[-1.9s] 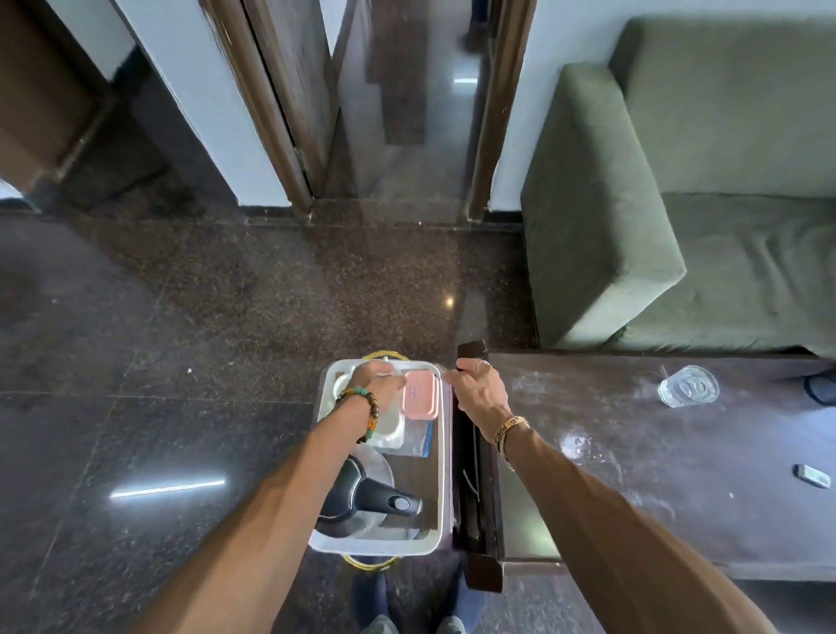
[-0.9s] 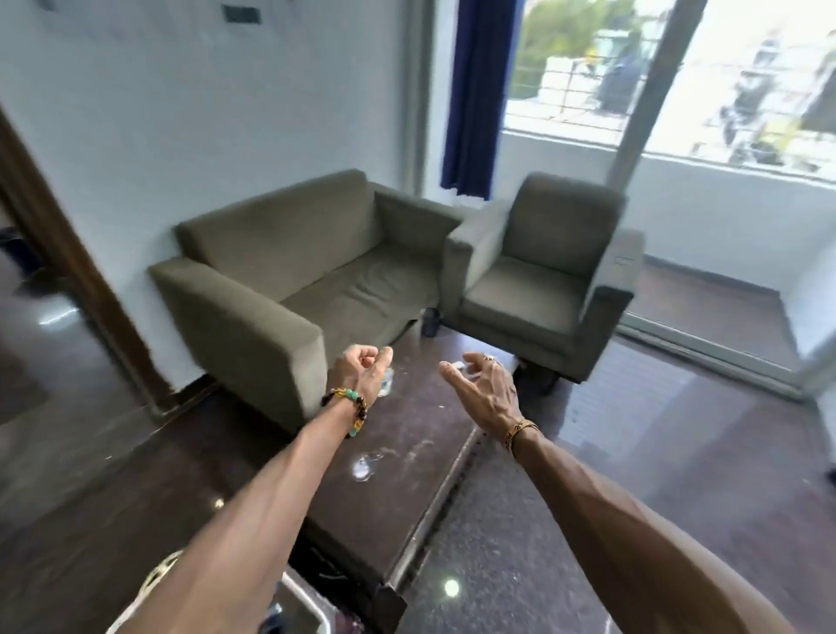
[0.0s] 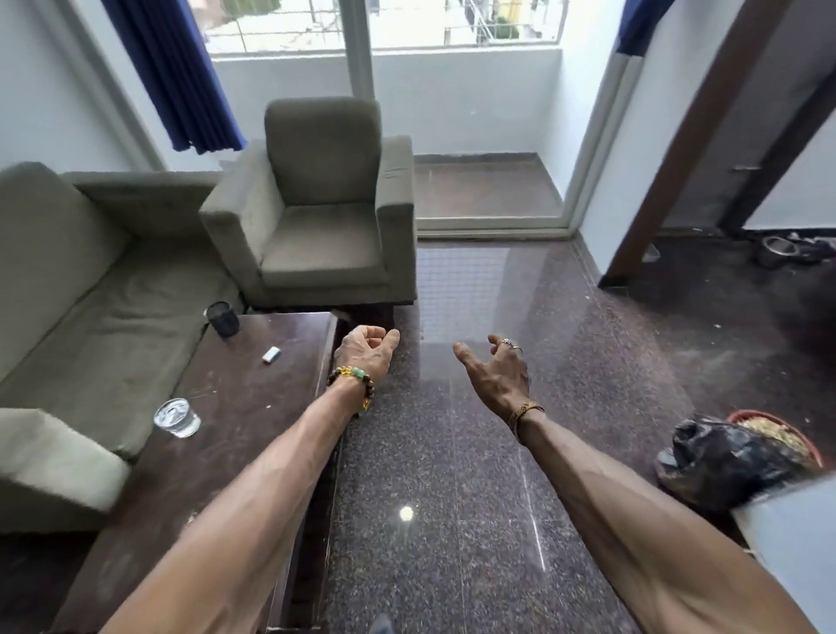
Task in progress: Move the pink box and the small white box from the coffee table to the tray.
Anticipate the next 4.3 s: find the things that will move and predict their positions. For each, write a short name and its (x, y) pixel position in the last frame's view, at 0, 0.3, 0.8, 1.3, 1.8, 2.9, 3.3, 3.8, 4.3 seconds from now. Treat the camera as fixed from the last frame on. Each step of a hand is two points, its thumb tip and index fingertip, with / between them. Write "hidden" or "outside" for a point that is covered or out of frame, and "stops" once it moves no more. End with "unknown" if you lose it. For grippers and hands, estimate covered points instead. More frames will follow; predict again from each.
left hand: (396, 329)/(386, 336) (434, 315)/(427, 316) (465, 270)/(460, 275) (463, 231)/(460, 235) (444, 211)/(442, 215) (327, 194)/(327, 197) (264, 225)/(265, 229) (221, 258)/(221, 264) (241, 314)/(243, 322)
right hand: (456, 342)/(488, 337) (479, 327)/(514, 327) (504, 286)/(534, 289) (502, 234)/(526, 236) (475, 211)/(499, 213) (352, 178)/(364, 175) (298, 199)/(309, 194) (249, 231)/(254, 228) (245, 287)/(247, 287)

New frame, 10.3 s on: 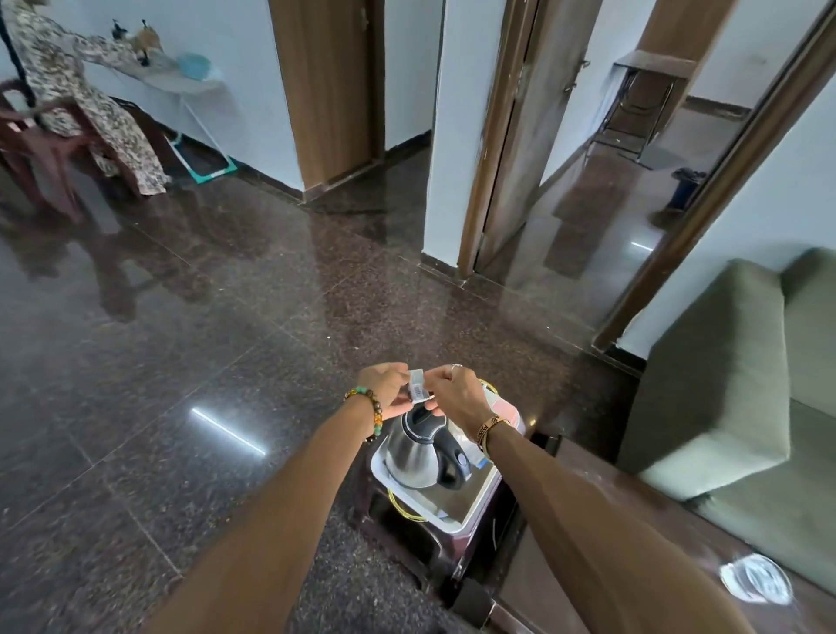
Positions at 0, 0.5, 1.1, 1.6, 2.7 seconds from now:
small white box: (418, 386) (492, 358) (522, 360) (519, 390) (505, 408)
left hand: (410, 380)/(412, 370) (482, 354)/(485, 346) (514, 355)/(524, 351) (513, 385)/(521, 384) (496, 399)/(502, 400)
right hand: (436, 385)/(426, 396) (510, 361)/(497, 362) (533, 366)/(521, 368) (525, 396)/(516, 397) (514, 416)/(515, 418)

